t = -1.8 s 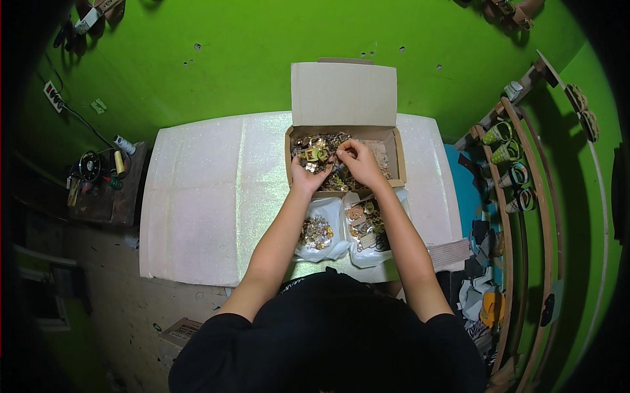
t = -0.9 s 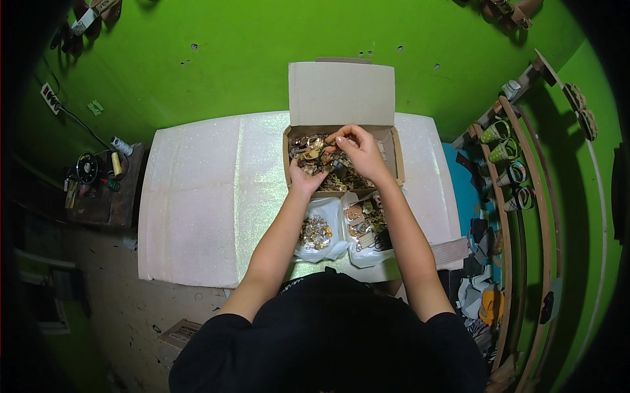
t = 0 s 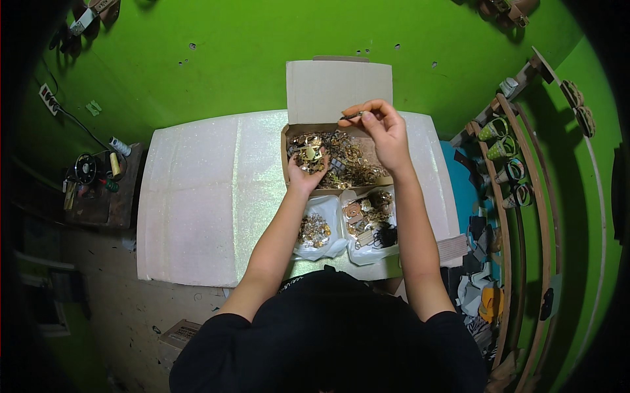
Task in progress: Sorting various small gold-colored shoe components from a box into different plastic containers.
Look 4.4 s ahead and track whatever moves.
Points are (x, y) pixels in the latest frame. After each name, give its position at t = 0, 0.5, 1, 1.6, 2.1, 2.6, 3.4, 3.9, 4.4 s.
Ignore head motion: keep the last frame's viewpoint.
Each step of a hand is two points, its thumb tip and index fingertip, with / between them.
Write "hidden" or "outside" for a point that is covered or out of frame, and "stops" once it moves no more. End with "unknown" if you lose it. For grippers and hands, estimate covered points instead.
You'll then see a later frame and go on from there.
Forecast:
handful of small gold metal shoe fittings: (310, 156) (320, 159) (322, 162) (322, 164) stops
thin black cord: (349, 118) (397, 170) (403, 227) (386, 229) hidden hidden hidden hidden hidden
thin black cord: hidden hidden hidden hidden hidden hidden (331, 155) (364, 158) (405, 218)
square gold buckle: (312, 152) (323, 153) (323, 157) (324, 159) (323, 159) (322, 160) hidden hidden hidden
left hand: (299, 151)/(313, 143) (308, 152)/(323, 144) (311, 155)/(327, 148) stops
right hand: (365, 111)/(359, 111) (425, 159)/(420, 158) (407, 219)/(408, 219) (392, 222)/(394, 222) (336, 165)/(335, 159) (337, 157)/(338, 153) (338, 146)/(339, 144) (372, 153)/(370, 149) (408, 211)/(408, 212)

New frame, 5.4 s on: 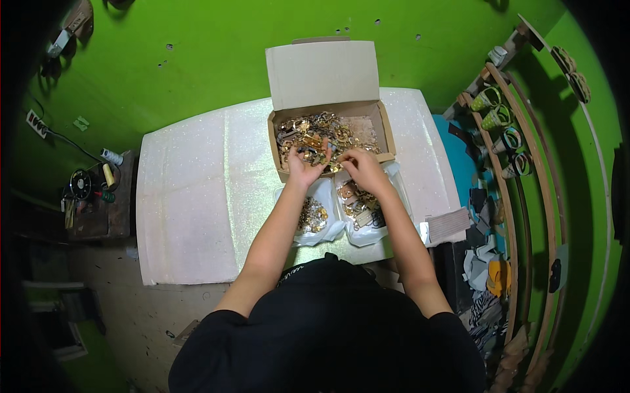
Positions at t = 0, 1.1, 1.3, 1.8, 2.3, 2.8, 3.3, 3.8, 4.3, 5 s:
thin black cord: hidden hidden (318, 134) (326, 133) (379, 163) (393, 197) hidden hidden hidden hidden
right hand: (345, 162)/(345, 160) (318, 136)/(319, 132) (320, 128)/(322, 126) (330, 122)/(330, 120) (380, 153)/(379, 152) (393, 189)/(396, 189) (370, 175)/(370, 171) (320, 163)/(319, 156) (316, 138)/(317, 135) (372, 114)/(368, 113)

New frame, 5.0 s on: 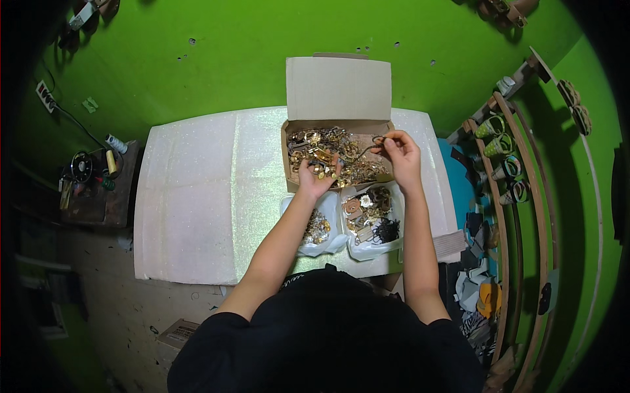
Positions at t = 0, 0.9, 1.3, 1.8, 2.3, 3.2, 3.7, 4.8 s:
looped black cord: (371, 146) (406, 216) (386, 226) hidden hidden hidden hidden hidden
square gold buckle: hidden hidden hidden hidden (343, 140) (363, 190) hidden hidden
right hand: (387, 138)/(384, 136) (417, 208)/(416, 208) (392, 226)/(398, 224) (338, 159)/(338, 152) (349, 143)/(352, 139) (365, 195)/(363, 197) (363, 210)/(362, 210) (340, 157)/(342, 157)

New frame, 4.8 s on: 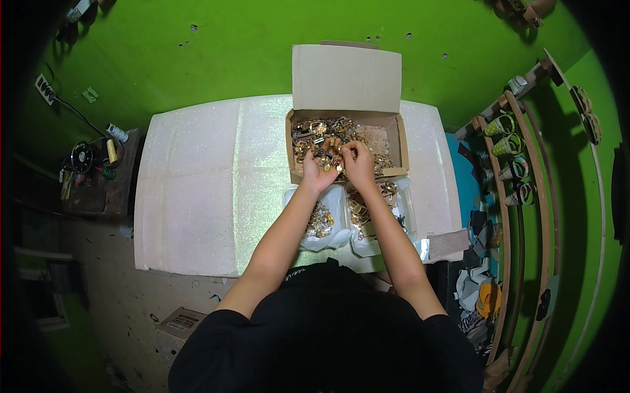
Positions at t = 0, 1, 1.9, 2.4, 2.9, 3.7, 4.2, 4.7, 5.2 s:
small shiny gold oval stud: hidden hidden (326, 168) (325, 167) (325, 168) (326, 168) (325, 168) (321, 170) (344, 159)
right hand: (346, 150)/(348, 149) (371, 205)/(371, 202) (353, 151)/(353, 145) (344, 174)/(342, 165) (347, 158)/(350, 156) (344, 189)/(343, 194) (345, 194)/(341, 188) (327, 170)/(323, 162) (345, 159)/(347, 163)

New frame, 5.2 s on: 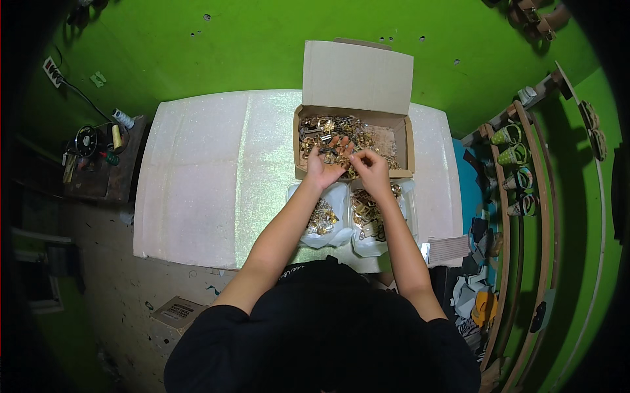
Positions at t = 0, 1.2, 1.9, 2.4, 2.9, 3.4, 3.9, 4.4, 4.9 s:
right hand: (352, 157)/(353, 162) (331, 162)/(331, 158) (364, 147)/(364, 145) (345, 161)/(347, 155) (343, 160)/(346, 151) (346, 158)/(350, 151) (352, 157)/(346, 148) (355, 158)/(353, 155) (343, 175)/(345, 165)

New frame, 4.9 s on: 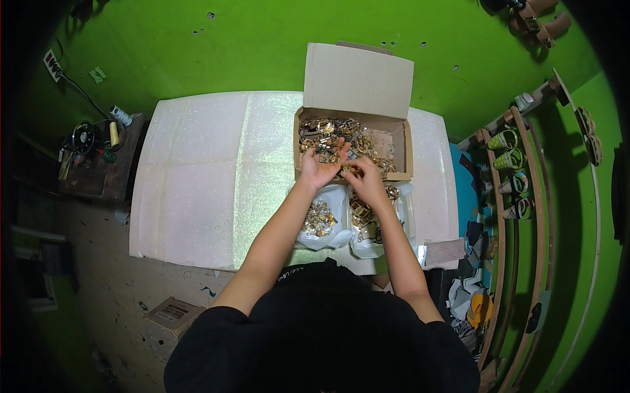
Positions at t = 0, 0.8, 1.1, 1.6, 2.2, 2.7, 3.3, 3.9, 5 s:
right hand: (343, 177)/(344, 168) (346, 160)/(350, 158) (347, 156)/(347, 157) (350, 166)/(342, 170) (341, 164)/(339, 156) (339, 165)/(341, 159) (342, 165)/(346, 157) (345, 163)/(346, 157) (336, 166)/(338, 158)

